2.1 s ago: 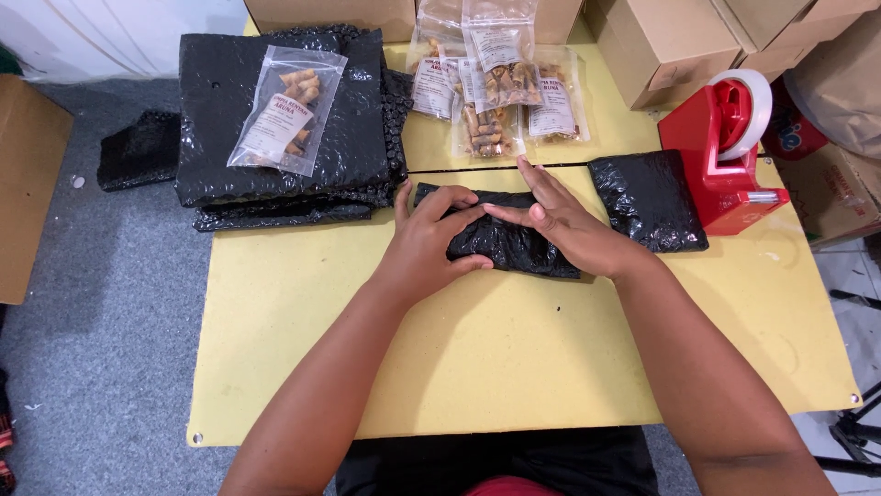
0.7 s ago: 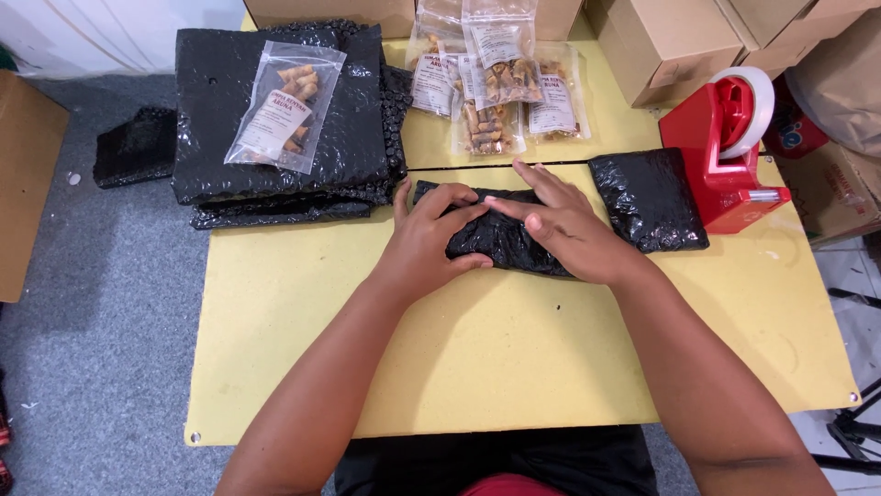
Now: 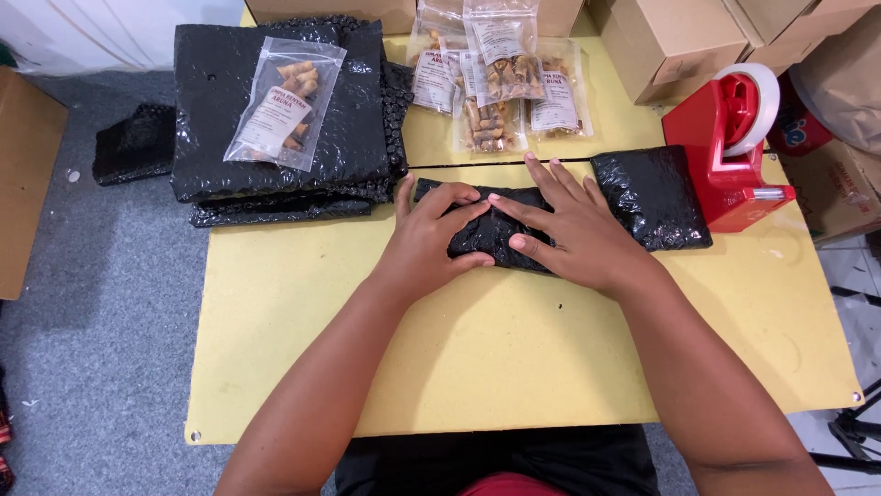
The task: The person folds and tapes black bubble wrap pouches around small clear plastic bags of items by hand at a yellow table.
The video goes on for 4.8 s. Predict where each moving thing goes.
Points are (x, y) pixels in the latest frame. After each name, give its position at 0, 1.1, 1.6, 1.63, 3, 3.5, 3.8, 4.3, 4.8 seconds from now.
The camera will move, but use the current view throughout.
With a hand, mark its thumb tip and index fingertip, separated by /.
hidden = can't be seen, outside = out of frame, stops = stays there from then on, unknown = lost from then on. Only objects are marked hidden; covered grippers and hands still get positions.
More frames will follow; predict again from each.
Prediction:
folded black bubble wrap pouch: (498, 229) (504, 231) (500, 231) (500, 232) (497, 215) (513, 246) (509, 253) stops
left hand: (491, 261)/(486, 205) (494, 261)/(490, 227) (495, 258)/(489, 226) (494, 258)/(489, 226) (462, 158)/(474, 172) (492, 181)/(493, 195) stops
right hand: (509, 238)/(493, 205) (508, 199)/(505, 183) (501, 200)/(506, 198) (502, 198)/(506, 196) (518, 201)/(526, 161) (521, 173)/(519, 174) (527, 185)/(526, 183) (520, 182)/(520, 182) (509, 188)/(510, 183)

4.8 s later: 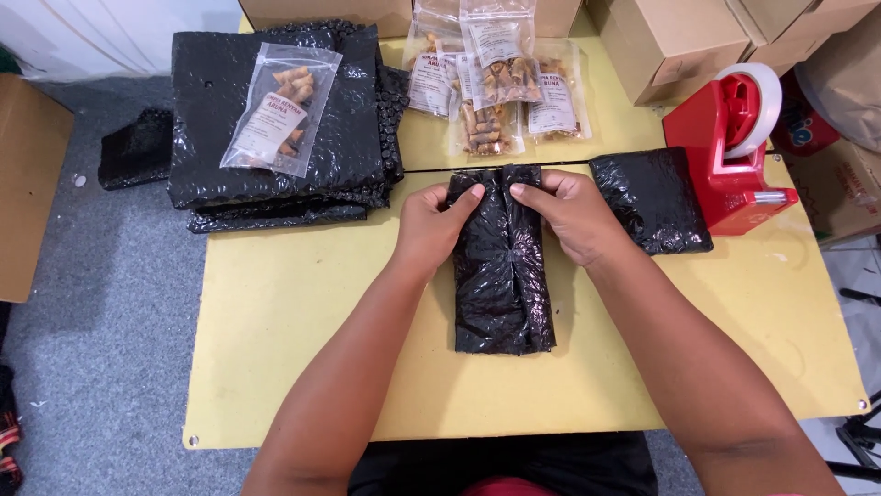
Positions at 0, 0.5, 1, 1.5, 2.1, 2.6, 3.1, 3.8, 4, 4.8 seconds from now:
folded black bubble wrap pouch: (501, 260) (500, 258) (509, 155) (516, 190) (524, 159) (490, 218) (489, 207) (490, 198) stops
left hand: (486, 188)/(485, 199) (478, 180)/(484, 192) (512, 201)/(493, 144) (506, 183)/(497, 148) (495, 181)/(506, 171) (476, 264)/(476, 272) (475, 275)/(473, 270) (479, 273)/(470, 263) (486, 281)/(478, 259) (482, 274)/(475, 273)
right hand: (504, 192)/(505, 188) (510, 187)/(514, 181) (565, 161)/(546, 146) (549, 161)/(549, 150) (550, 174)/(557, 158) (522, 279)/(517, 268) (516, 274)/(510, 268) (515, 261)/(517, 257) (519, 266)/(520, 246) (521, 274)/(523, 270)

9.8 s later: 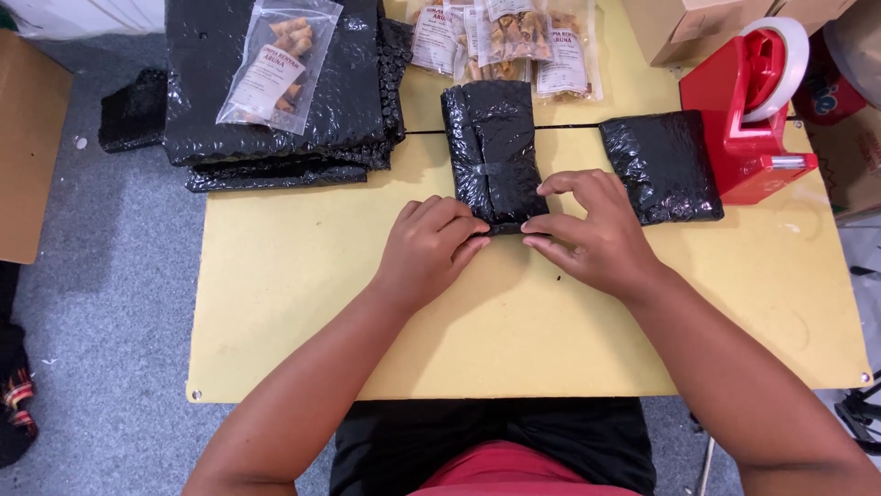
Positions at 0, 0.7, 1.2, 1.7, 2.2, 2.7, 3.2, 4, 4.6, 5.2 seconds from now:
folded black bubble wrap pouch: (493, 157) (489, 155) (496, 149) (497, 148) (494, 146) (489, 134) (523, 88) (538, 83) (482, 73) (496, 71)
left hand: (485, 234)/(481, 228) (478, 233)/(470, 229) (477, 227)/(469, 222) (473, 226)/(467, 221) (476, 222)/(469, 218) (469, 207)/(464, 210) (492, 177)/(484, 172) (490, 167)/(475, 171) (456, 161)/(462, 135) (471, 166)/(470, 135)
right hand: (527, 233)/(531, 226) (534, 222)/(538, 223) (540, 223)/(546, 206) (538, 220)/(542, 217) (541, 212)/(541, 211) (538, 196)/(545, 164) (534, 156)/(534, 161) (540, 159)/(543, 163) (538, 182)/(582, 131) (552, 167)/(559, 165)

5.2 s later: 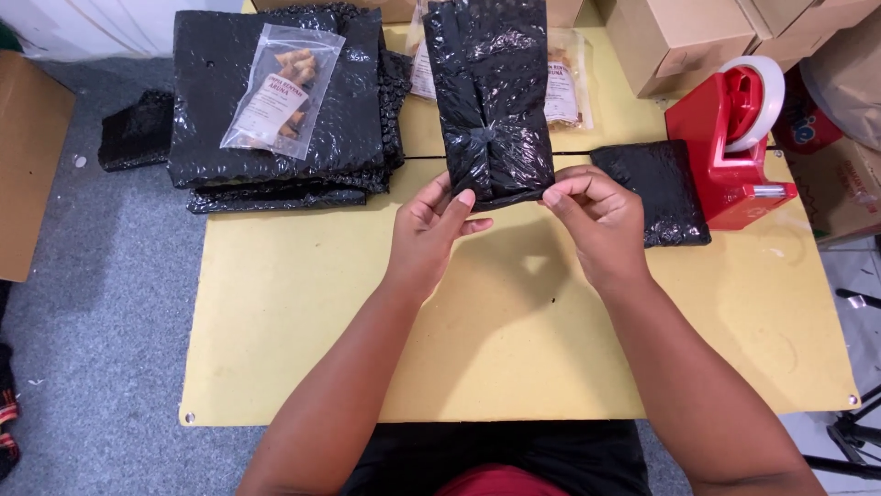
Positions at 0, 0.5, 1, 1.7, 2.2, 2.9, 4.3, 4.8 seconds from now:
folded black bubble wrap pouch: (493, 105) (506, 110) (503, 124) (487, 122) (494, 127) (506, 123) (523, 117) (525, 114)
left hand: (469, 193)/(467, 164) (474, 200)/(472, 168) (475, 199)/(460, 160) (481, 203)/(449, 163) (492, 207)/(461, 165) (499, 213)/(467, 161) (481, 199)/(485, 177) (468, 194)/(479, 176)
right hand: (546, 195)/(553, 193) (547, 193)/(544, 168) (539, 198)/(534, 188) (537, 204)/(573, 152) (515, 205)/(520, 210) (527, 199)/(525, 181) (535, 192)/(535, 183) (536, 195)/(535, 192)

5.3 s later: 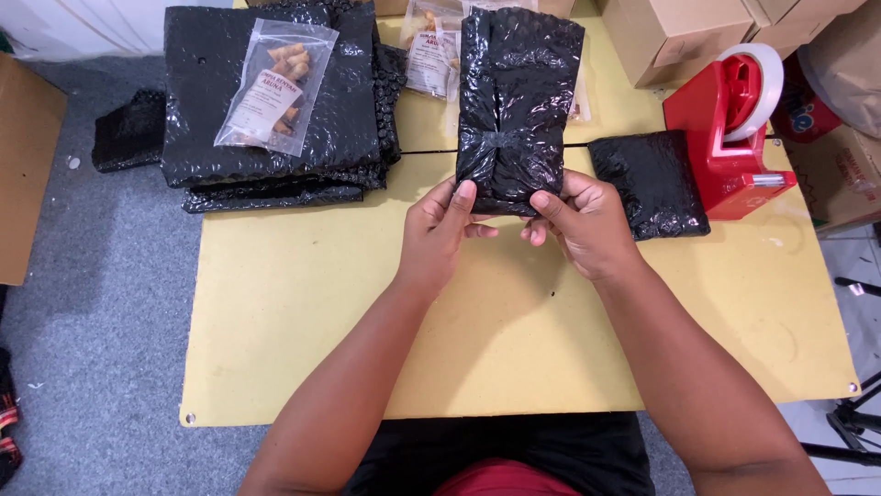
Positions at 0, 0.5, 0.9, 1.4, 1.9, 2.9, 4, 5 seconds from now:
folded black bubble wrap pouch: (515, 112) (478, 108) (480, 109) (478, 110) (483, 113) (488, 118) (496, 122) (496, 159)
left hand: (469, 185)/(481, 170) (446, 178)/(462, 171) (447, 177)/(463, 179) (446, 179)/(462, 175) (449, 180)/(463, 173) (453, 182)/(464, 171) (457, 186)/(470, 172) (466, 202)/(442, 179)
right hand: (533, 195)/(532, 192) (706, 126)/(696, 119) (775, 165)/(766, 165) (777, 161)/(771, 161) (793, 174)/(788, 175) (805, 186)/(777, 190) (832, 221)/(798, 213) (535, 182)/(514, 153)

